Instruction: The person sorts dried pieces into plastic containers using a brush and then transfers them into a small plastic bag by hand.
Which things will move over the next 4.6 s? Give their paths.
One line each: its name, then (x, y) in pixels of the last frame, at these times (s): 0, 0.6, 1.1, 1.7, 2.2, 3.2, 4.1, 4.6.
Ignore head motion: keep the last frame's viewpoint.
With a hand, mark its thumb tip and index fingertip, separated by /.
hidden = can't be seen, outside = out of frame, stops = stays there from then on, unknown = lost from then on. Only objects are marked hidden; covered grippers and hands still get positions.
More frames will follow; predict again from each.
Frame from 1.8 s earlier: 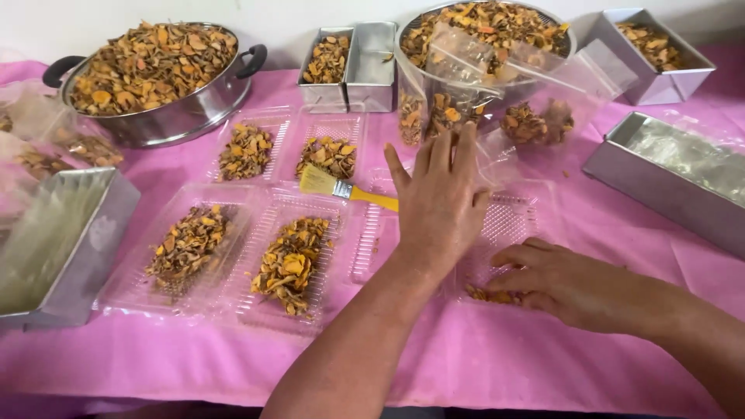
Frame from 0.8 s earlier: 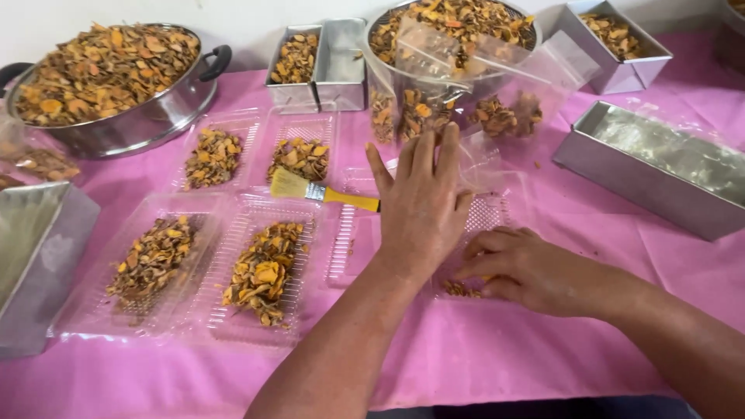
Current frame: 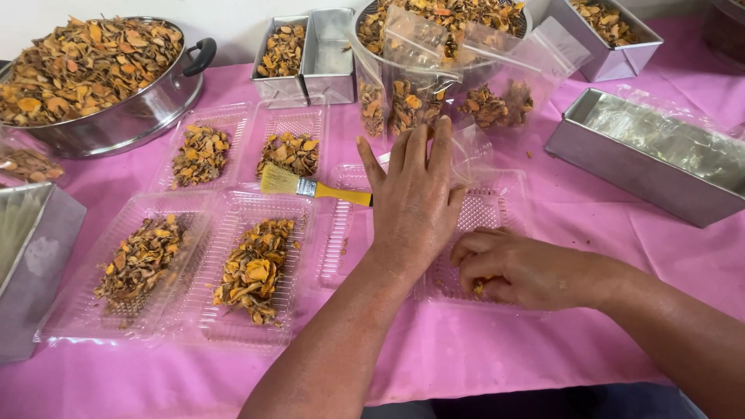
small clear zip bag: (470, 154) (470, 154) (459, 149) (455, 148) (440, 143) (462, 148) (463, 157) (457, 149)
bunch of dried orange-brown pieces: (480, 287) (494, 300) (481, 283) (453, 132) (418, 168) (446, 171) (444, 177) (433, 175)
left hand: (458, 194)/(444, 120) (458, 193)/(445, 119) (485, 179)/(436, 104) (486, 180)/(440, 111) (486, 159)/(440, 105) (488, 176)/(436, 107) (488, 184)/(439, 114) (494, 174)/(440, 107)
right hand: (480, 290)/(475, 297) (527, 291)/(477, 298) (495, 283)/(483, 286) (479, 133)/(462, 120) (531, 156)/(517, 139) (539, 277)/(522, 294) (528, 183)/(520, 178) (473, 126)/(456, 106)

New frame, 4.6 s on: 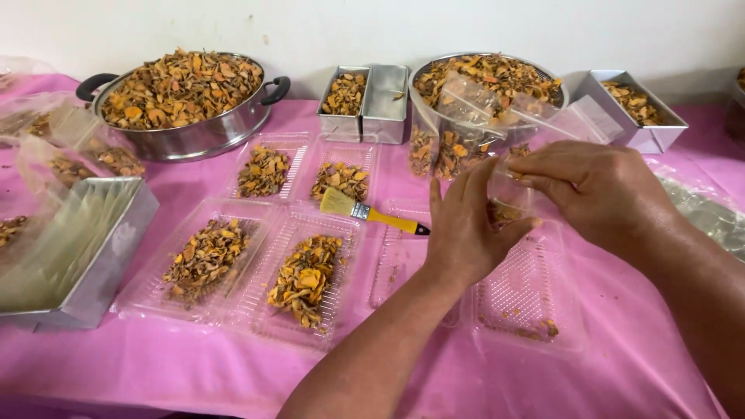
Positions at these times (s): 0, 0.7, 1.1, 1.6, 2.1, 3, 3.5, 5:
small clear zip bag: (506, 198) (518, 200) (517, 202) (521, 206) (522, 208) (518, 205) stops
bunch of dried orange-brown pieces: (503, 214) (508, 221) (507, 220) (510, 221) (517, 222) (511, 222) stops
left hand: (538, 223)/(495, 160) (547, 230)/(498, 167) (543, 230)/(497, 165) (546, 232)/(502, 166) (553, 236)/(511, 170) (553, 233)/(505, 169) (551, 231)/(502, 171) (554, 227)/(513, 175)
right hand: (524, 180)/(511, 162) (565, 300)/(557, 300) (584, 327)/(563, 342) (559, 316)/(563, 326) (538, 189)/(532, 183) (522, 313)/(524, 319) (512, 313)/(517, 324) (540, 201)/(540, 204)

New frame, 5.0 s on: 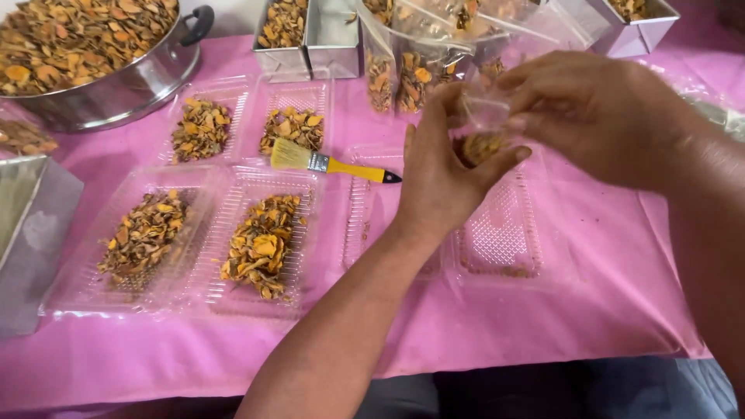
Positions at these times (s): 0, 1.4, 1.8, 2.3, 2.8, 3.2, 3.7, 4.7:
small clear zip bag: (482, 130) (506, 126) (499, 119) (498, 113) (493, 116) (492, 113) (495, 116) (490, 149)
bunch of dried orange-brown pieces: (481, 147) (501, 146) (494, 140) (492, 136) (490, 137) (485, 133) (485, 141) (485, 160)
left hand: (528, 151)/(478, 94) (463, 119)/(456, 104) (450, 110)/(446, 95) (450, 107)/(445, 96) (448, 105)/(443, 92) (456, 97)/(452, 86) (461, 113)/(457, 98) (476, 122)/(475, 113)
right hand: (512, 121)/(513, 125) (507, 271)/(520, 278) (516, 258)/(524, 265) (470, 241)/(469, 248) (459, 263)/(468, 268) (459, 269)/(467, 264) (493, 241)/(497, 246) (516, 151)/(468, 152)

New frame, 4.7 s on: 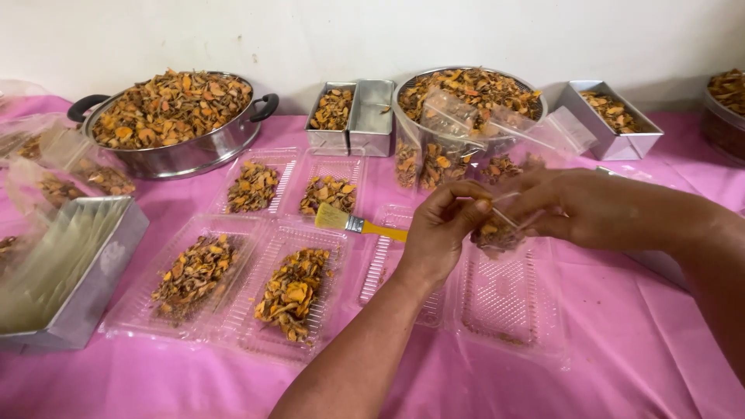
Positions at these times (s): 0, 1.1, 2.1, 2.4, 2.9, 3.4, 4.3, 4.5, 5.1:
small clear zip bag: (501, 228) (506, 231) (514, 231) (513, 227) (520, 229) (520, 236) (508, 231) (506, 230) (502, 222)
bunch of dried orange-brown pieces: (496, 236) (505, 237) (512, 239) (511, 235) (520, 235) (518, 244) (506, 238) (504, 238) (499, 229)
left hand: (490, 206)/(489, 199) (480, 202)/(479, 197) (498, 216)/(497, 203) (505, 214)/(500, 203) (507, 215)/(501, 206) (507, 223)/(502, 214) (499, 214)/(495, 209) (497, 213)/(494, 209) (490, 211)/(484, 203)
right hand: (521, 232)/(483, 228) (534, 215)/(528, 220) (526, 217)/(534, 174) (506, 219)/(504, 200) (515, 223)/(515, 210) (507, 230)/(506, 219) (513, 222)/(510, 207) (512, 224)/(510, 209) (522, 217)/(514, 207)

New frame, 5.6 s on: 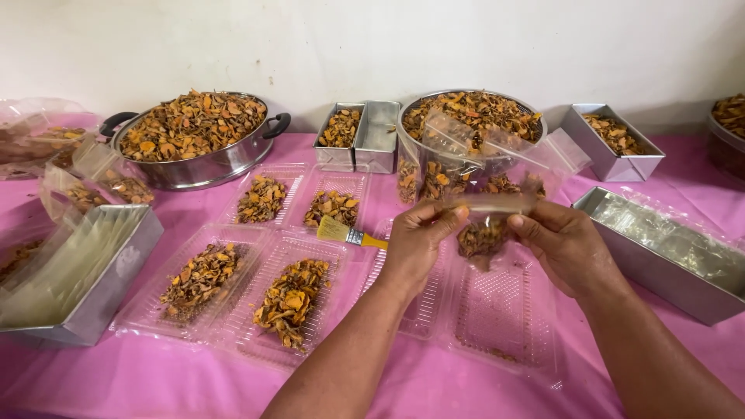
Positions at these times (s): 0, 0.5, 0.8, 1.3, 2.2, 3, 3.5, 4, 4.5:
small clear zip bag: (485, 233) (505, 204) (506, 212) (500, 208) (488, 219) (515, 202) (535, 201) (631, 116) (562, 167)
bunch of dried orange-brown pieces: (482, 240) (499, 213) (505, 217) (499, 218) (486, 225) (508, 209) (532, 206) (629, 124) hidden
left hand: (463, 216)/(461, 202) (465, 221)/(462, 199) (472, 232)/(471, 219) (480, 234)/(476, 209) (465, 219)/(482, 220) (488, 245)/(484, 234) (495, 250)/(499, 250) (550, 365)/(559, 354) (537, 390)/(567, 383)
right hand: (514, 223)/(502, 209) (523, 210)/(528, 203) (526, 211)/(534, 204) (517, 218)/(523, 208) (521, 210)/(517, 202) (552, 204)/(551, 196) (598, 182)/(593, 176) (671, 114)/(663, 105) (578, 145)/(570, 159)

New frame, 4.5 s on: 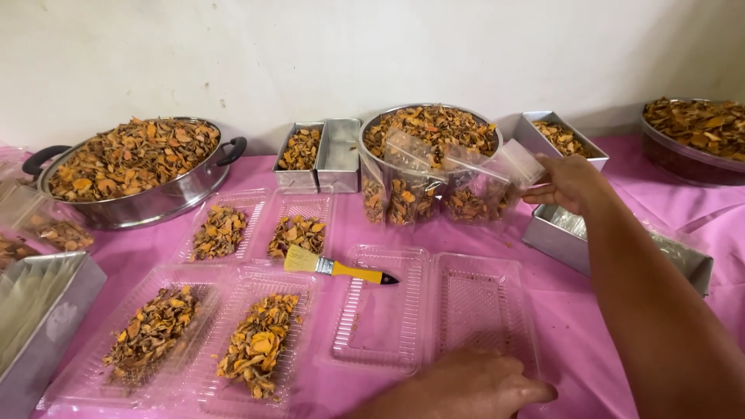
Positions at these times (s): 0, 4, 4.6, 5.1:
clear plastic clamshell container: (431, 312) (445, 358) (470, 412) (459, 408)
yellow-handled brush: (336, 268) (526, 280) (551, 309) (555, 310)
left hand: (523, 414)/(551, 400) outside outside outside
right hand: (534, 156)/(528, 168) (525, 317)/(524, 293) (558, 356)/(556, 324) (569, 361)/(566, 328)

